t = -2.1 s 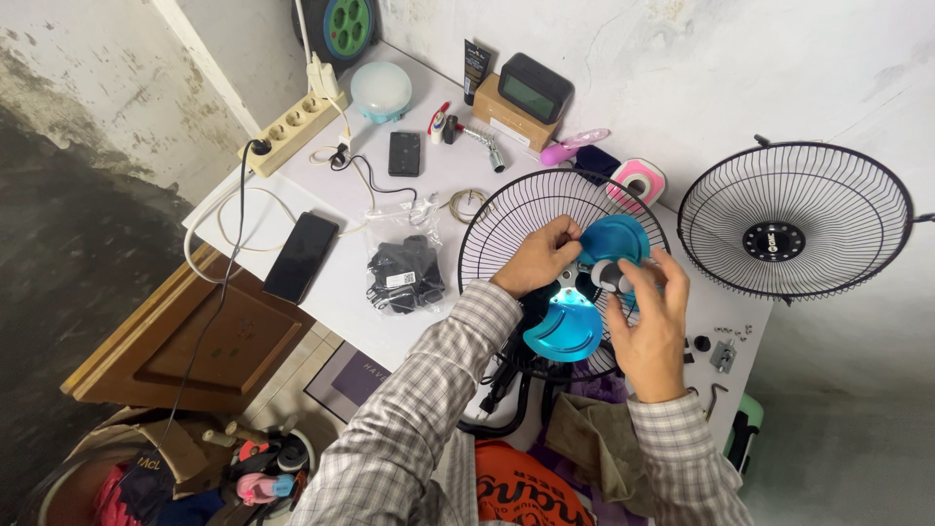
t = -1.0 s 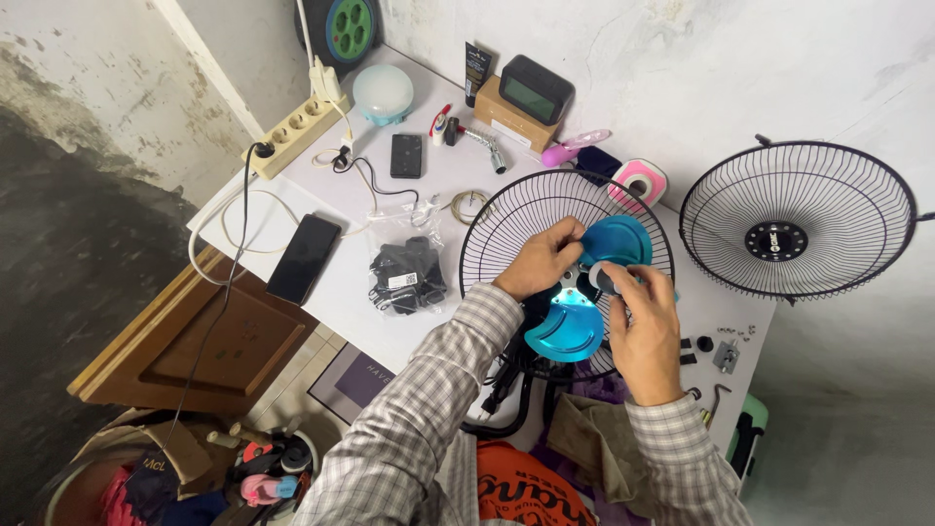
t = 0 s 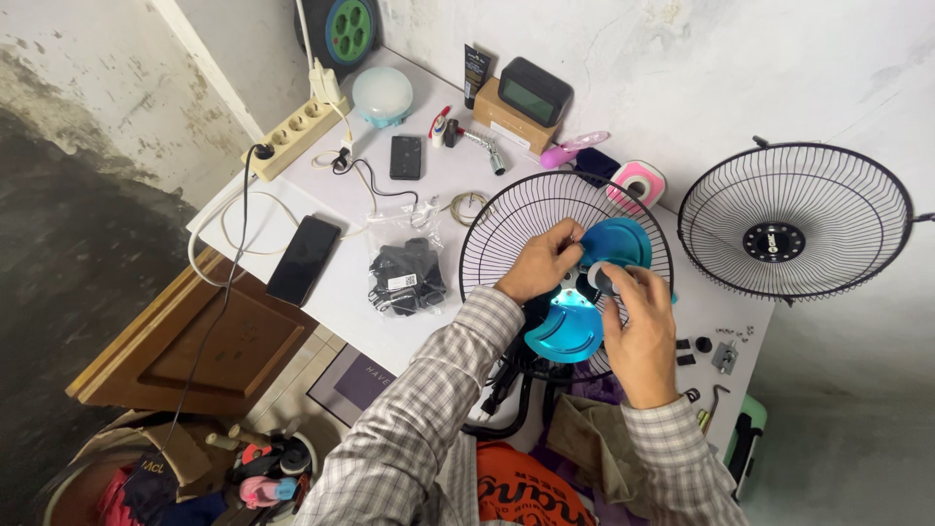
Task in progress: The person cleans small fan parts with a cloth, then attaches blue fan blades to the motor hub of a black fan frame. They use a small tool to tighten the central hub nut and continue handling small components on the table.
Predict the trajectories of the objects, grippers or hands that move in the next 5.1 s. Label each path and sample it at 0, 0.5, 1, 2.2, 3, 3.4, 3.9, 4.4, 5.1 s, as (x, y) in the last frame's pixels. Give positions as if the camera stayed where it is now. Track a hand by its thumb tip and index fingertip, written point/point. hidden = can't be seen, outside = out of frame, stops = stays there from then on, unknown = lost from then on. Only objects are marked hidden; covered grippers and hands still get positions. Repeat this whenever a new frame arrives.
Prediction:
right hand: (604, 300)/(606, 266) (598, 297)/(618, 268) (600, 302)/(602, 274) (595, 295)/(601, 285) (589, 294)/(605, 272) (590, 293)/(605, 266) (585, 279)/(589, 262) stops

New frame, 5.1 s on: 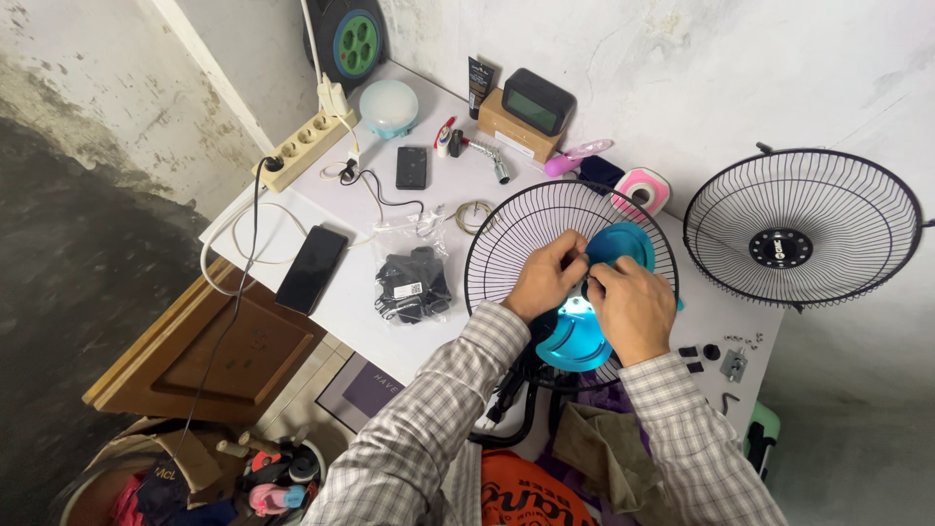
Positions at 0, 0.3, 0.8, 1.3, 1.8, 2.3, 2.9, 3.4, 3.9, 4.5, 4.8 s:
blue fan blade: (621, 244) (624, 246) (625, 243) (625, 269) (596, 261) (580, 232) (574, 231) (576, 243) (622, 284) (667, 323) (696, 365)
stubby black and grey screwdriver: hidden hidden hidden hidden (620, 310) (638, 340) (653, 374) (651, 378) (659, 424) (680, 467) (722, 502)
small metal screw: hidden hidden hidden hidden hidden hidden hidden hidden (620, 384) (649, 429) (696, 476)
left hand: (585, 261)/(581, 252) (584, 260)/(583, 250) (585, 269)/(582, 262) (585, 281)/(581, 274) (576, 276)/(575, 269) (565, 263)/(557, 267) (560, 266)/(555, 269) (562, 277)/(560, 279) (618, 332)/(627, 319) (648, 366)/(657, 349) (655, 394)/(670, 382)
right hand: (589, 282)/(597, 275) (588, 280)/(597, 272) (594, 275)/(602, 269) (603, 273)/(606, 269) (610, 281)/(607, 274) (638, 319)/(635, 311) (657, 339)/(651, 331) (656, 344)/(649, 335) (625, 395)/(634, 376) (648, 443)/(655, 430) (701, 490)/(704, 475)

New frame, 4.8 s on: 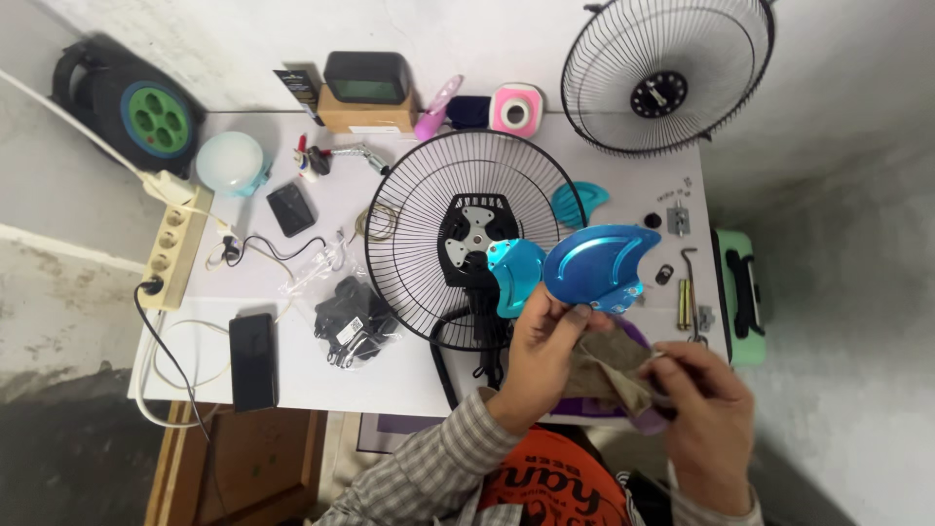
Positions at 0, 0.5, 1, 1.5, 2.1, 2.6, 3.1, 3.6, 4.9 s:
blue fan blade: (598, 267) (648, 329) (639, 322) (786, 284) stops
stubby black and grey screwdriver: (683, 368) (769, 377) (809, 330) (790, 317) (754, 322) (764, 341) (726, 336) (667, 324) (671, 329)
small metal screw: (656, 354) (769, 337) (793, 296) (755, 289) (717, 308) (686, 320) (674, 317) (668, 318) (679, 313)
left hand: (581, 310)/(589, 292) (602, 354)/(600, 350) (584, 338)/(575, 333) (720, 316)/(716, 291) (713, 317)/(717, 306) (672, 321)/(675, 315) (662, 318)/(666, 312) (654, 323)/(657, 315) (669, 316)/(670, 310)
right hand: (665, 363)/(662, 348) (777, 346)/(777, 334) (799, 301)/(793, 292) (763, 297)/(759, 286) (725, 321)/(716, 308) (769, 334)/(743, 316) (704, 346)/(719, 319) (653, 335)/(666, 316) (659, 337)/(669, 314)

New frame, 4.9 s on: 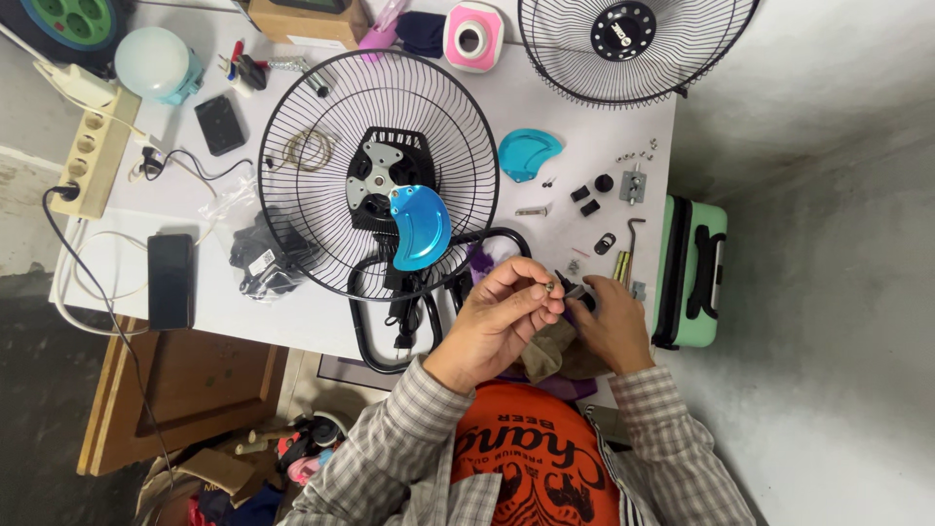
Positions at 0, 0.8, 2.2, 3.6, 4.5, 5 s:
blue fan blade: (537, 287) (537, 287) (523, 260) (537, 223) (533, 224) (525, 232)
small metal screw: (549, 286) (542, 288) (502, 311) (496, 314) (490, 311) (476, 311)
beige cloth: (552, 351) (552, 351) (552, 351) (552, 351) (552, 351) (528, 350)
left hand: (538, 288)/(541, 282) (531, 292)/(536, 284) (489, 314)/(494, 307) (486, 320)/(487, 310) (478, 315)/(481, 307) (467, 316)/(467, 308)
right hand: (571, 301)/(588, 278) (630, 332)/(635, 323) (584, 252)/(582, 248) (579, 221)/(583, 217) (571, 222)/(580, 216) (534, 312)/(544, 305)

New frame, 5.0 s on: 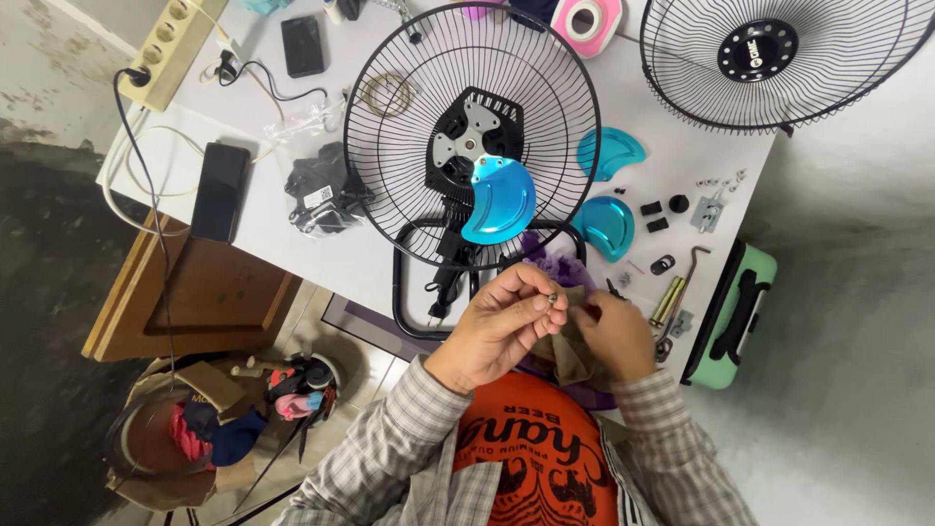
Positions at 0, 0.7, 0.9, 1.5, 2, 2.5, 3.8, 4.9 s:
small metal screw: (552, 298) (556, 294) (565, 295) (657, 368) (704, 418) (673, 434) (635, 392) hidden
beige cloth: (570, 345) (559, 363) (564, 359) outside outside outside outside outside
left hand: (541, 300)/(544, 293) (542, 302)/(548, 286) (549, 300)/(555, 286) (636, 372)/(646, 356) (692, 446)/(689, 432) (655, 468)/(650, 459) (605, 407)/(626, 386) outside
right hand: (579, 309)/(588, 304) (560, 318)/(569, 308) (572, 341)/(579, 333) (657, 403)/(702, 370) (691, 406)/(743, 411) (664, 416)/(702, 429) (653, 360)/(696, 361) (840, 303)/(761, 312)

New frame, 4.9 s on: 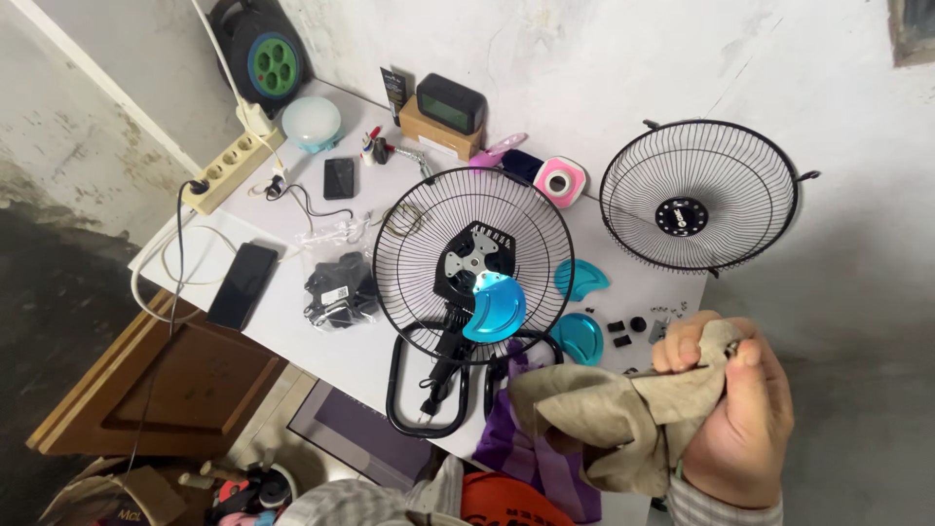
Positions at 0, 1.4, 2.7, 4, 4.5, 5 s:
small metal screw: hidden (655, 423) (656, 427) (659, 441) (658, 451) (654, 436)
beige cloth: (636, 412) (659, 450) (642, 472) (658, 493) (655, 484) (660, 491)
left hand: (575, 495)/(584, 477) (636, 438)/(645, 414) (639, 432)/(648, 413) (639, 432)/(651, 435) (638, 439)/(653, 437) (636, 422)/(648, 438)
right hand: (751, 349)/(707, 359) (650, 420)/(686, 426) (657, 440)/(704, 452) (671, 473)/(720, 470) (655, 457)/(687, 470) (673, 459)/(718, 461)

